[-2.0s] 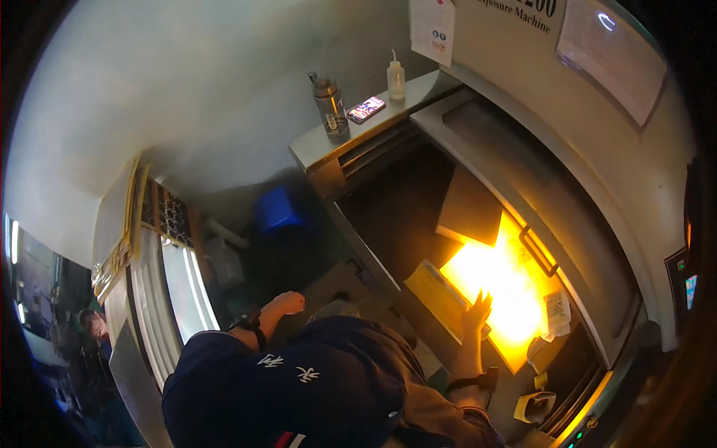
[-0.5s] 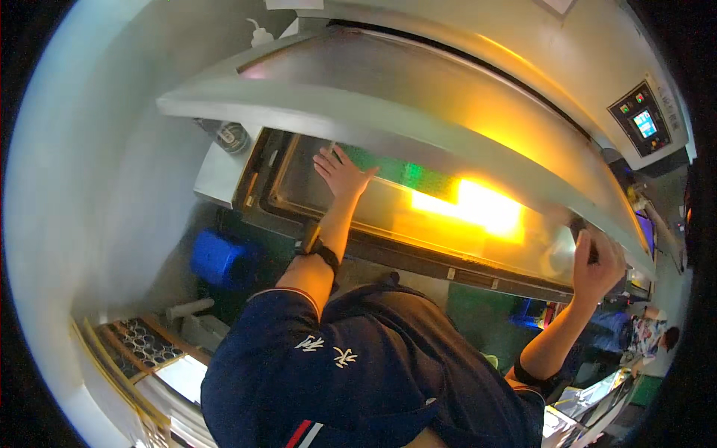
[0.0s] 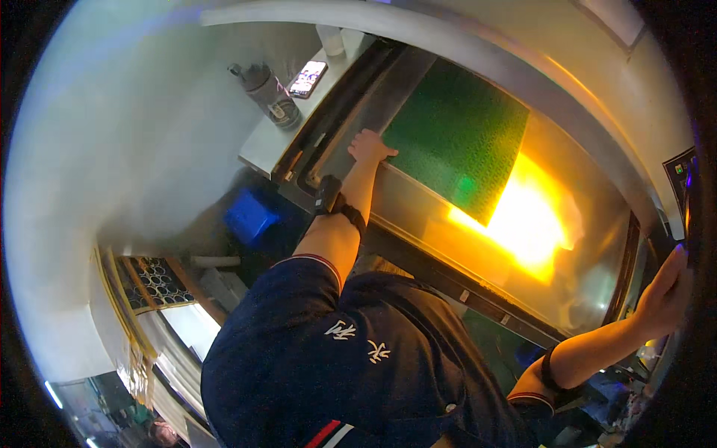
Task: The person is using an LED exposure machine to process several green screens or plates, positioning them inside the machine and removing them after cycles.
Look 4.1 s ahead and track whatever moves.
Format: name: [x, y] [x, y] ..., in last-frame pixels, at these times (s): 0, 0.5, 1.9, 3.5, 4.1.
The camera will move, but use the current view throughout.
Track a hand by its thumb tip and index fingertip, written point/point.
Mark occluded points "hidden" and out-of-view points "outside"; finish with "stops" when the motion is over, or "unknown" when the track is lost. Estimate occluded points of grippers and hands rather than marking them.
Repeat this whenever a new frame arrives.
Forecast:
green patterned plate: [457, 137] [472, 150] [276, 424] hidden outside
dark glossy plate: hidden hidden outside [474, 170] [480, 147]
exposure drawer with clear hinged lid: [504, 62] [504, 12] outside stops
left hand: [396, 152]/[364, 135] [424, 196]/[424, 194] outside [434, 211]/[437, 218] [434, 212]/[453, 200]

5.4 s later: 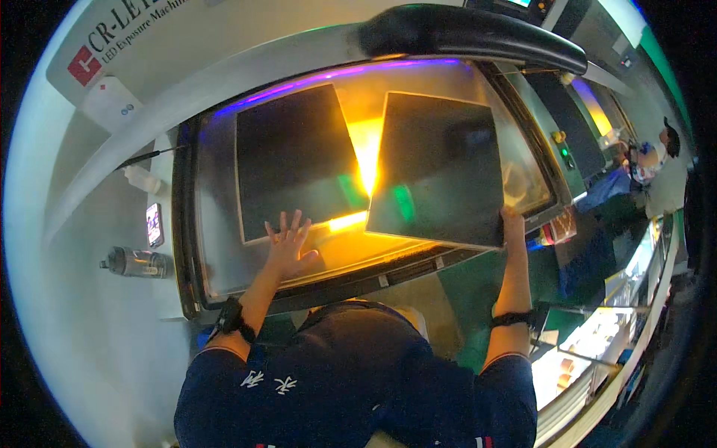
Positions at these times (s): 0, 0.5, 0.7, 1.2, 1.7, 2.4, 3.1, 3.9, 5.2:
yellow squeegee: hidden hidden hidden hidden hidden hidden [500, 257] [266, 137] [322, 78]
dark glossy plate: [437, 168] [416, 137] [398, 132] stops
exposure drawer with clear hinged lid: [325, 56] [364, 49] [386, 113] [360, 180] [356, 181] [369, 192] stops
left hand: [315, 253]/[310, 223] [419, 51]/[379, 4] [423, 183]/[422, 159] [408, 306]/[398, 306] [413, 307]/[409, 299] unknown
right hand: [499, 206]/[496, 208] [448, 184]/[454, 162] [448, 181]/[454, 159] [479, 284]/[474, 279] [417, 257]/[415, 247] [411, 280]/[411, 268] [517, 295]/[519, 286] [337, 140]/[316, 127] [366, 85]/[348, 77]

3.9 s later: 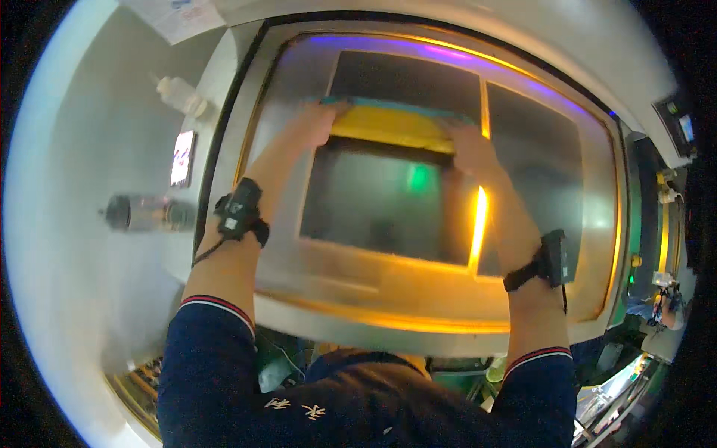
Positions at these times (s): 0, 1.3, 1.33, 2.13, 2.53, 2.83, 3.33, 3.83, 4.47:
yellow squeegee: [392, 125] [480, 73] [469, 65] [553, 255] [573, 112] [549, 245] [527, 273] [531, 304] [540, 187]
left hand: [323, 125]/[348, 106] [399, 66]/[418, 52] [395, 55]/[412, 42] [508, 252]/[525, 228] [519, 91]/[531, 82] [503, 252]/[521, 224] [473, 289]/[493, 261] [470, 321]/[493, 290] [481, 181]/[487, 160]
right hand: [461, 152]/[442, 120] [514, 99]/[498, 76] [512, 90]/[496, 68] [578, 265]/[572, 248] [590, 134]/[577, 110] [576, 260]/[565, 244] [594, 277]/[602, 260] [614, 287]/[626, 287] [565, 206]/[553, 184]

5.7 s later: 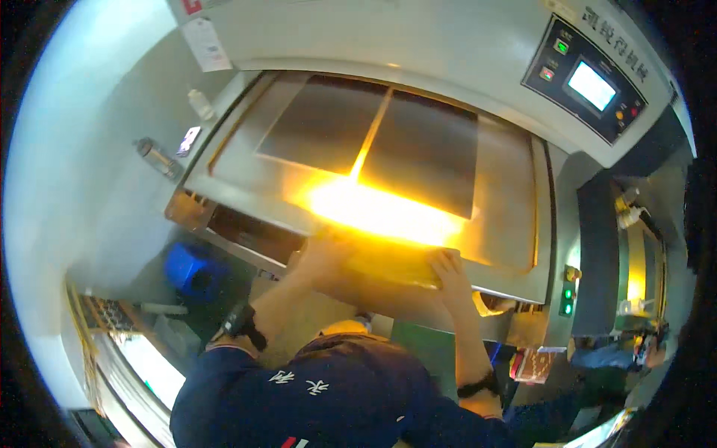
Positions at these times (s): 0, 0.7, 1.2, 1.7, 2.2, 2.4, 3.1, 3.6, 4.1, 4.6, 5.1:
yellow squeegee: [387, 260] [374, 273] [354, 267] hidden hidden hidden hidden hidden hidden hidden hidden
green patterned plate: hidden hidden [148, 150] [148, 150] [229, 172] [255, 180] [318, 198] [264, 372] [205, 435] [171, 423] hidden
exposure drawer with clear hinged lid: [375, 174] [399, 119] hidden hidden hidden hidden hidden hidden hidden hidden hidden
exposure drawer with clear hinged lid: hidden hidden [352, 160] [321, 174] [253, 149] [274, 146] [200, 106] [91, 306] stops
left hand: [341, 272]/[361, 245] [231, 345]/[228, 328] [190, 284]/[192, 270] [219, 240]/[228, 231] [138, 161]/[166, 137] [121, 154]/[153, 127] [139, 128]/[172, 100] [240, 234]/[257, 233] [247, 311]/[265, 309] [213, 374]/[230, 383] [205, 389]/[220, 397]
right hand: [440, 287]/[432, 266] [404, 291]/[410, 273] [354, 232]/[367, 219] [320, 294]/[340, 292] [311, 213]/[324, 211] [355, 225]/[375, 226] [348, 269]/[358, 273] [201, 386]/[207, 385] [191, 397]/[200, 391] outside [173, 429]/[181, 423]

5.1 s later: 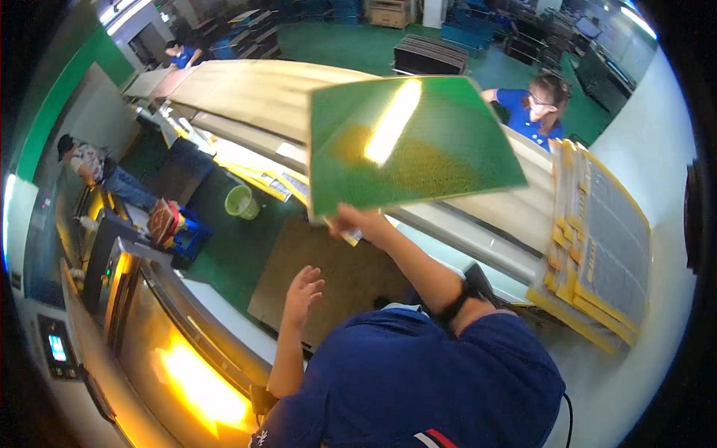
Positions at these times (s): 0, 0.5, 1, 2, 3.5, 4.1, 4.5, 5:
green patterned plate: [406, 142] [310, 221] [233, 366] outside outside stops
left hand: [311, 279]/[310, 266] [239, 293]/[255, 284] [267, 411]/[267, 408] [275, 420]/[269, 437] [269, 428]/[265, 441] [269, 428]/[267, 438] [272, 428]/[268, 441] [235, 366]/[230, 378]
right hand: [345, 207]/[340, 221] [401, 246]/[402, 251] [272, 285]/[268, 275] [92, 374]/[77, 371] [219, 300]/[213, 294] [231, 401]/[218, 402] [231, 401]/[219, 401] [229, 313]/[237, 307]

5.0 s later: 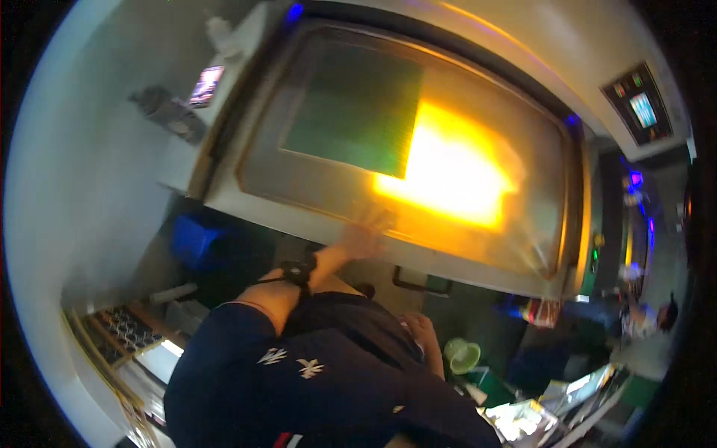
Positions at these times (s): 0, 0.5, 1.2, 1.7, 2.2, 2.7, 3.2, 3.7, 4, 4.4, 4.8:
yellow squeegee: hidden hidden [437, 298] [396, 278] [353, 146] [358, 48] [349, 146] [354, 223] [381, 117] [403, 59] [402, 98]
left hand: [387, 248]/[392, 223] [375, 245]/[379, 220] [378, 245]/[380, 220] [347, 288]/[366, 253] [291, 145]/[307, 124] [318, 52]/[333, 41] [292, 148]/[310, 128] [296, 224]/[317, 200] [336, 111]/[354, 102] [361, 49]/[379, 42] [366, 86]/[379, 78]
right hand: [408, 315]/[403, 316] [445, 263]/[447, 262] [441, 319]/[443, 305] [440, 297]/[434, 284] [393, 162]/[378, 141] [403, 59]/[388, 44] [394, 173]/[380, 151] [396, 238]/[392, 216] [429, 136]/[417, 118] [439, 74]/[430, 58] [439, 117]/[433, 102]

